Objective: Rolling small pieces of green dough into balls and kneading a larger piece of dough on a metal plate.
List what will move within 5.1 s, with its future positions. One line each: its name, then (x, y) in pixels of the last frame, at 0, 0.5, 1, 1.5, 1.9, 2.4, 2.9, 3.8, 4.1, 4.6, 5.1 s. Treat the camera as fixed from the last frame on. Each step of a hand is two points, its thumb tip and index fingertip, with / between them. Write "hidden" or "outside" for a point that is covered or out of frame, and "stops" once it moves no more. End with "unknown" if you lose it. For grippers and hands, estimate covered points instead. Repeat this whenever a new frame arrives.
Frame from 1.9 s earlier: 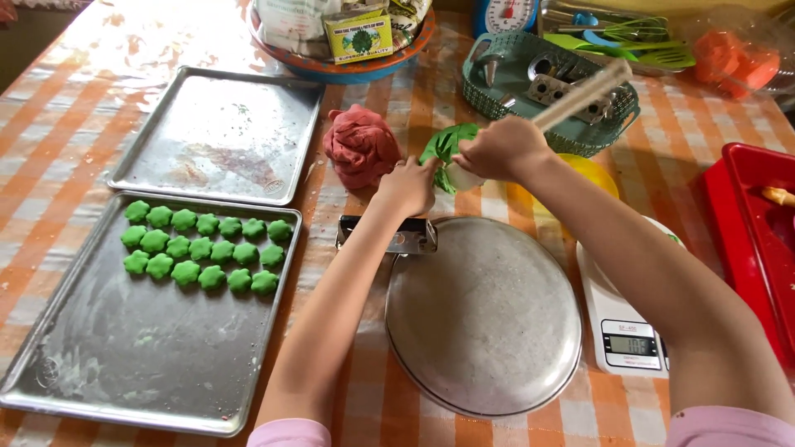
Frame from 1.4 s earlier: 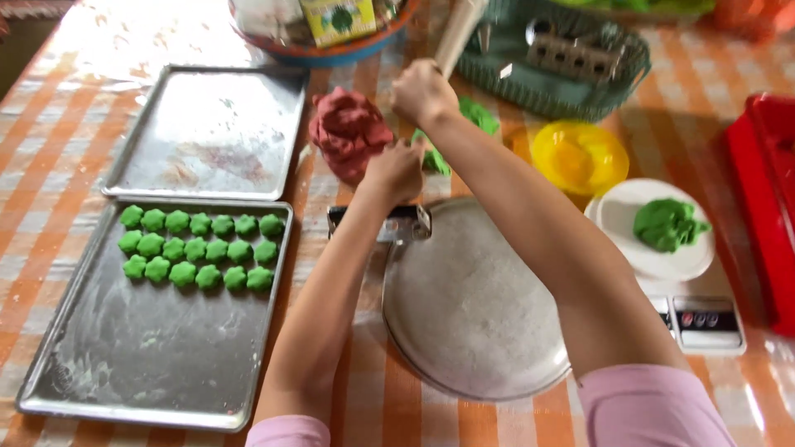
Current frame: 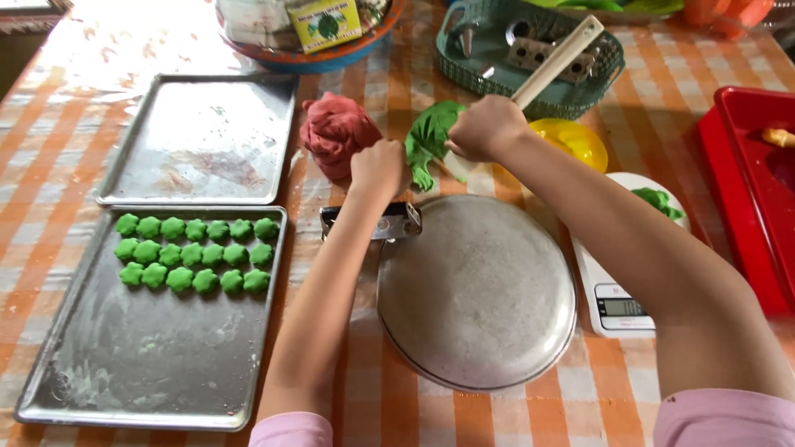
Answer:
white plastic spatula: (522, 98) (499, 128) (499, 75) (445, 82) (520, 107) (527, 111) (455, 188) (516, 194) stops
small piece of green dough: (421, 174) (421, 174) (421, 174) (421, 174) (417, 171) (408, 171) (370, 110) (748, 150) hidden hidden hidden
large green dough ball: (656, 204) (656, 204) (656, 204) (656, 204) (656, 204) (656, 204) (656, 204) (656, 204) (626, 207) (672, 188) (482, 200)
left hand: (393, 166)/(397, 162) (398, 161)/(401, 143) (395, 155)/(398, 163) (395, 154)/(397, 168) (424, 188)/(404, 155) (385, 169)/(397, 154) (354, 142)/(362, 94) (384, 128)/(377, 96) (432, 209)/(432, 181) (640, 306)/(623, 105) (442, 118)/(460, 163)
right hand: (458, 148)/(481, 146) (423, 119)/(443, 135) (438, 93)/(454, 98) (427, 127)/(429, 137) (461, 151)/(480, 154) (461, 159)/(482, 160) (392, 180)/(397, 172) (723, 142)/(731, 156) (588, 210)/(634, 193) (668, 203)/(700, 116) (475, 282)/(501, 181)

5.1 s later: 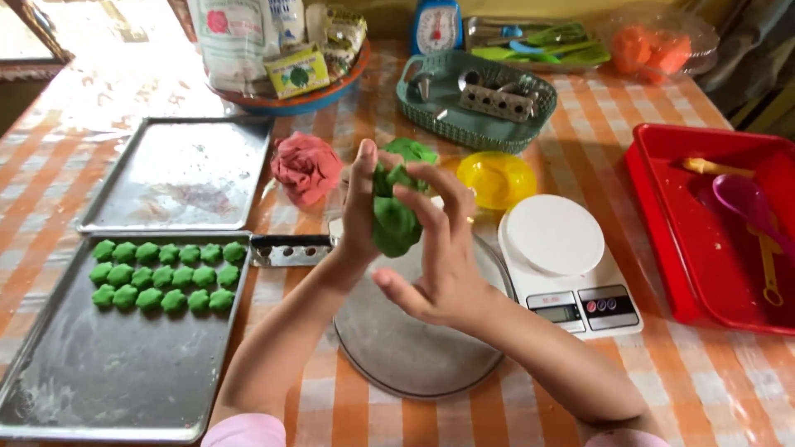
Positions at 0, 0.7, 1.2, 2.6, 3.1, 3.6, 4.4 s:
large green dough ball: (396, 211) (453, 235) (481, 292) hidden (459, 287) (447, 297) (474, 300)
left hand: (366, 147)/(384, 183) (427, 219)/(465, 201) (455, 364)/(487, 314) (420, 276)/(423, 270) (466, 348)/(484, 369) (437, 331)/(449, 351) (458, 270)/(474, 274)
right hand: (378, 272)/(399, 192) (494, 219)/(474, 258) (562, 277)/(456, 176) (491, 272)/(445, 217) (499, 291)/(472, 312) (446, 331)/(393, 262) (458, 384)/(444, 279)

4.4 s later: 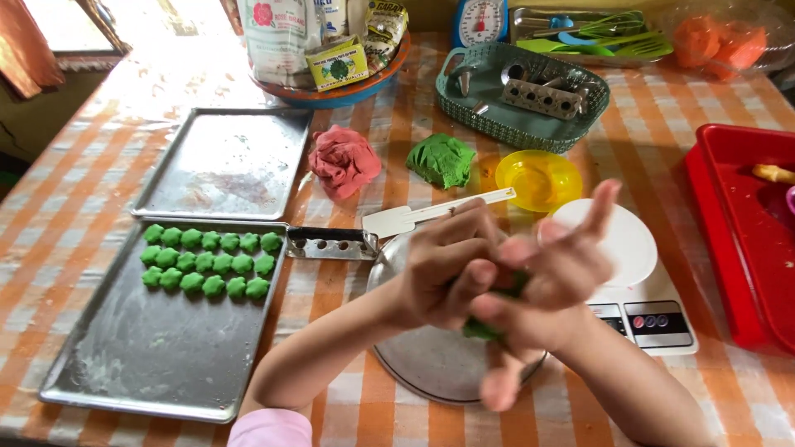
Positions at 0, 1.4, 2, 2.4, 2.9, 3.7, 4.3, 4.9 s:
large green dough ball: (499, 304) (460, 230) (471, 232) (489, 263) (483, 293) (464, 244) (524, 228) (482, 215)
left hand: (485, 274)/(501, 278) (500, 301)/(470, 293) (440, 225)/(466, 206) (462, 300)/(533, 198) (448, 215)/(519, 166) (457, 205)/(478, 215) (501, 251)/(501, 220) (466, 176)/(475, 223)
right hand: (479, 390)/(469, 280) (516, 184)/(427, 184) (505, 272)/(487, 233) (504, 359)/(501, 304) (553, 309)/(524, 309) (515, 320)/(510, 239) (507, 227)/(531, 214) (515, 164)/(506, 214)

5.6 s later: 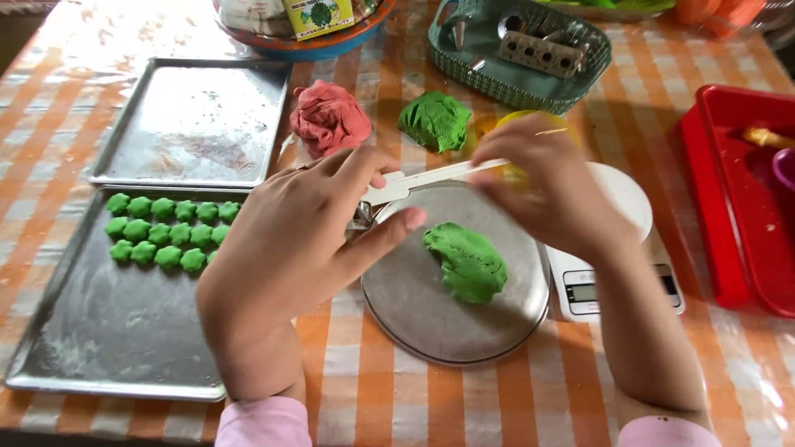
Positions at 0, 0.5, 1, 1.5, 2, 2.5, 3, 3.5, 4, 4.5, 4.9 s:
large green dough ball: (467, 262) (463, 281) (461, 279) (450, 252) (441, 237) (513, 222) (481, 242) (459, 262) (447, 263) (452, 262) (447, 252)
left hand: (418, 220)/(391, 179) (401, 236)/(385, 176) (409, 231)/(387, 172) (523, 328)/(504, 267) (459, 281)/(480, 248) (524, 239)/(500, 176) (484, 204)/(467, 215) (445, 218)/(423, 249) (512, 245)/(512, 206) (498, 244)/(506, 188) (340, 154)/(361, 148)
right hand: (466, 181)/(479, 187) (390, 254)/(387, 192) (394, 243)/(381, 183) (552, 140)/(536, 123) (625, 188)/(651, 145) (532, 192)/(515, 185) (507, 171)/(501, 215) (464, 209)/(461, 218) (572, 158)/(576, 135) (604, 173)/(616, 148) (410, 295)/(412, 230)

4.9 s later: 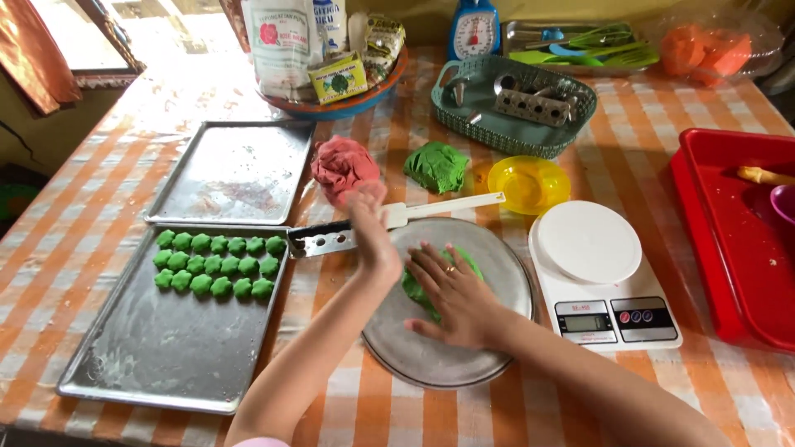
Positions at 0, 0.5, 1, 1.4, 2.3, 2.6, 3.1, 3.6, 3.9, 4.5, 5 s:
large green dough ball: (440, 281) (438, 289) (452, 284) (450, 262) (449, 283) (472, 260) (474, 254) (486, 252) (462, 275) (448, 285) (454, 285)
left hand: (347, 194)/(366, 190) (413, 288)/(427, 250) (416, 281)/(446, 253) (445, 293)/(444, 260) (454, 241)/(449, 233) (459, 250)/(461, 262) (469, 264)/(466, 248) (473, 265)/(454, 273) (457, 234)/(432, 271) (431, 255)/(419, 243) (493, 325)/(489, 257)
right hand: (405, 318)/(408, 260) (443, 347)/(427, 276) (451, 329)/(447, 286) (461, 280)/(454, 262) (453, 245)/(468, 270) (503, 212)/(505, 257) (485, 228)/(501, 252) (492, 217)/(507, 227) (483, 222)/(493, 262) (444, 252)/(466, 249) (514, 197)/(532, 176)

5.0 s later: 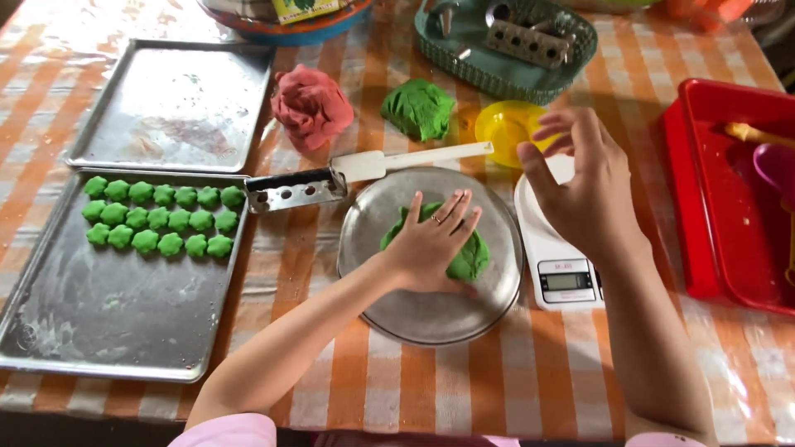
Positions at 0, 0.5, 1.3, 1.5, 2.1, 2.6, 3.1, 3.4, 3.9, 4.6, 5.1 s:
left hand: (478, 286)/(476, 213) (398, 177)/(403, 170) (436, 232)/(420, 206) (436, 221)/(425, 209) (431, 215)/(420, 218) (436, 187)/(428, 199) (427, 198)/(406, 211) (422, 196)/(400, 210) (419, 209)/(387, 217) (414, 221)/(411, 203) (462, 230)/(458, 193)
right hand: (516, 148)/(538, 124) (456, 284)/(473, 284) (437, 210)/(444, 197) (433, 197)/(436, 199) (430, 195)/(444, 219) (442, 193)/(452, 221) (436, 192)/(456, 216) (449, 195)/(474, 218) (446, 197)/(471, 218) (444, 198)/(470, 218) (467, 177)/(464, 176)

